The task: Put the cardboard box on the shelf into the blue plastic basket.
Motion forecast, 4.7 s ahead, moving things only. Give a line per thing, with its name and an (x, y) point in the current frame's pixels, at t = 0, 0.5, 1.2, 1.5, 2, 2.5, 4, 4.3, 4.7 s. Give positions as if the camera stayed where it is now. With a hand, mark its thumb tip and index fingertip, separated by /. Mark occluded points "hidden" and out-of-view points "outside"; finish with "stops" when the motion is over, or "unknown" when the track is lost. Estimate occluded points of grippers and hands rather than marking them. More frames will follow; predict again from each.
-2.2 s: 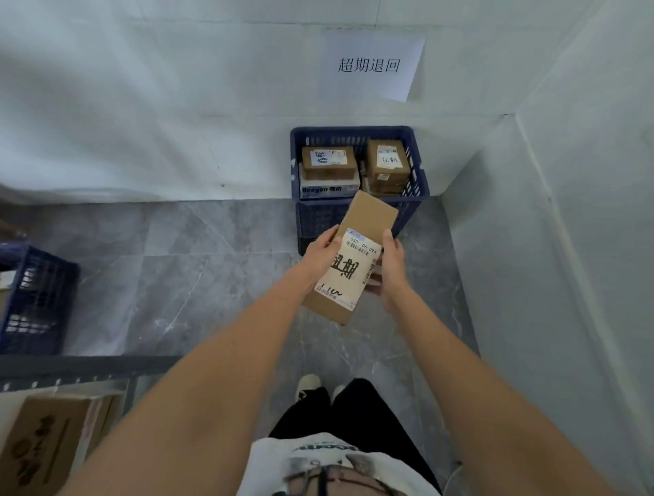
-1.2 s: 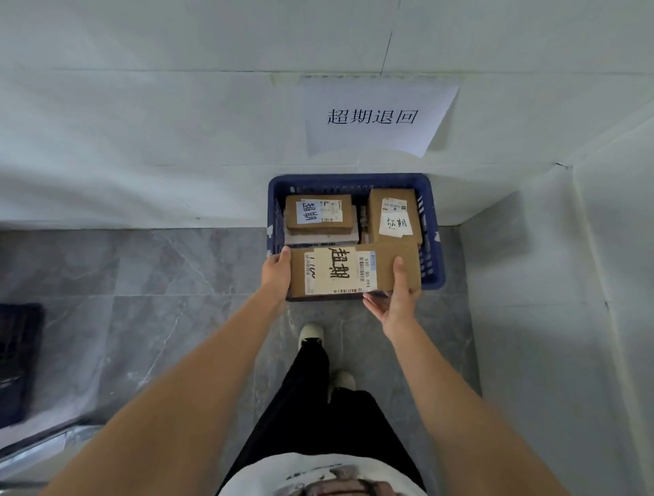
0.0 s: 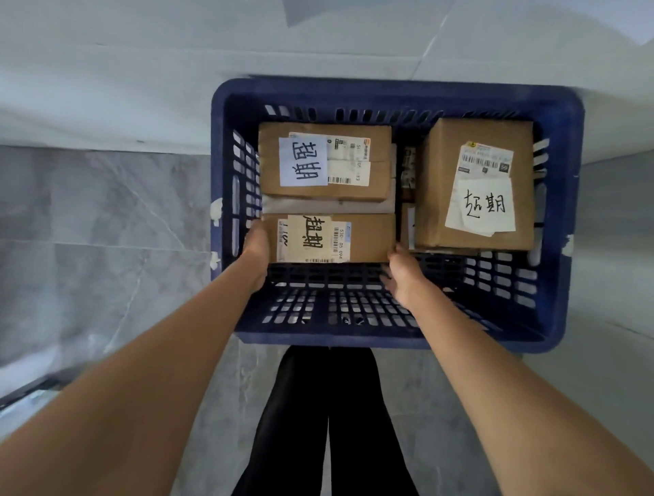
left hand: (260, 225)/(286, 229) (281, 219)/(301, 225) (245, 210)/(203, 128) unknown
right hand: (391, 252)/(389, 242) (393, 234)/(396, 245) (357, 173)/(384, 122) unknown

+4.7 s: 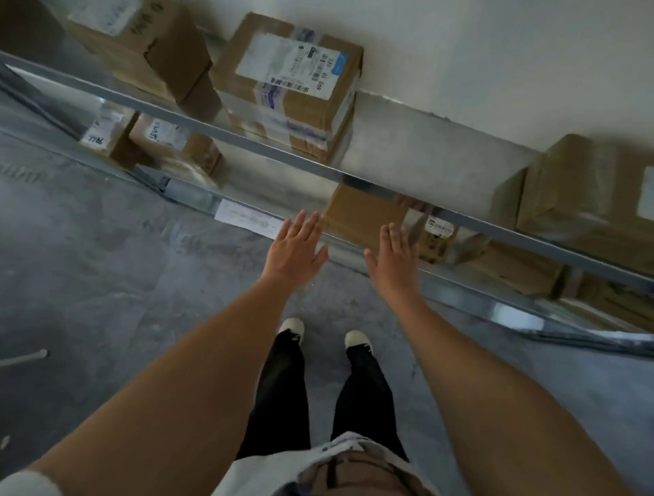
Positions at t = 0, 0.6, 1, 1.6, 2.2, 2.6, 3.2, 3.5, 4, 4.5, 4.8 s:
cardboard box with one white label: (363, 217) (363, 217) (366, 213) (354, 213) (352, 218) (351, 216) (331, 210) stops
small cardboard box: (436, 236) (436, 236) (436, 236) (436, 236) (436, 236) (436, 236) (434, 236) (431, 246) (435, 253) (425, 242) (418, 240)
left hand: (326, 244)/(321, 213) (337, 217)/(328, 198) (325, 204)/(326, 208) (302, 202)/(313, 201) (309, 203)/(317, 209) (330, 199)/(324, 186) (415, 220)/(417, 225) (414, 234)/(430, 240) (412, 247)/(423, 244) (415, 234)/(413, 233) (484, 240)/(472, 217)
right hand: (369, 248)/(388, 224) (372, 230)/(398, 214) (378, 220)/(404, 232) (406, 208)/(397, 216) (384, 218)/(377, 224) (394, 225)/(398, 228) (454, 234)/(435, 237) (452, 246)/(439, 247) (448, 267)/(445, 264) (445, 243)/(433, 246) (517, 263)/(531, 259)

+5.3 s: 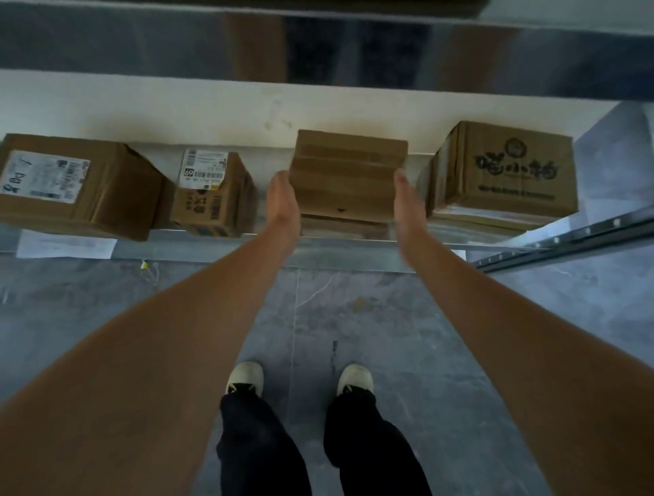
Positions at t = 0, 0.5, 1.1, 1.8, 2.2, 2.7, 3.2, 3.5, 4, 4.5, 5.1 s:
cardboard box with printed logo: (506, 174) (506, 174) (506, 174) (506, 174) (506, 174) (477, 177) (483, 210) (483, 217) (472, 227) (468, 226) (541, 289)
cardboard box marked 786: (346, 176) (356, 210) (361, 209) (340, 189) (333, 188) stops
left hand: (287, 178)/(307, 187) (282, 187)/(301, 190) (287, 183)/(306, 186) (289, 188)/(300, 194) (453, 168)/(422, 138) (471, 182)/(459, 187) (457, 189)/(478, 187) (454, 195)/(485, 204) (445, 204)/(477, 213) (429, 204)/(451, 212) outside/(602, 192)
right hand: (397, 171)/(396, 182) (434, 181)/(416, 199) (428, 174)/(414, 193) (378, 177)/(394, 192) (529, 170)/(559, 165) (574, 179)/(550, 194) (619, 189)/(589, 204) (641, 198)/(609, 217) (608, 212)/(572, 217) (593, 240)/(565, 229) outside

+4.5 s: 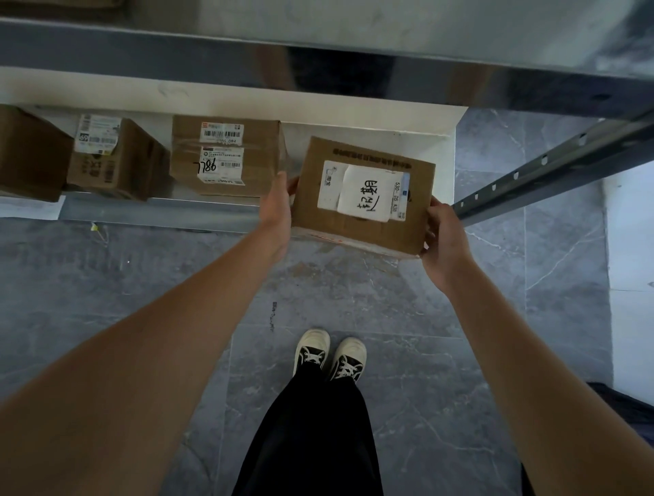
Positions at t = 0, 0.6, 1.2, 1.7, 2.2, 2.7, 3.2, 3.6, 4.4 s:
cardboard box with printed logo: (363, 196) (407, 270) (435, 335) (535, 390) outside outside outside outside outside
left hand: (283, 174)/(310, 182) (374, 167)/(359, 167) (351, 251)/(426, 288) (500, 344)/(492, 333) outside outside outside outside outside
right hand: (425, 210)/(412, 200) (509, 304)/(452, 308) (570, 372)/(470, 331) (631, 453)/(540, 417) outside outside outside outside outside

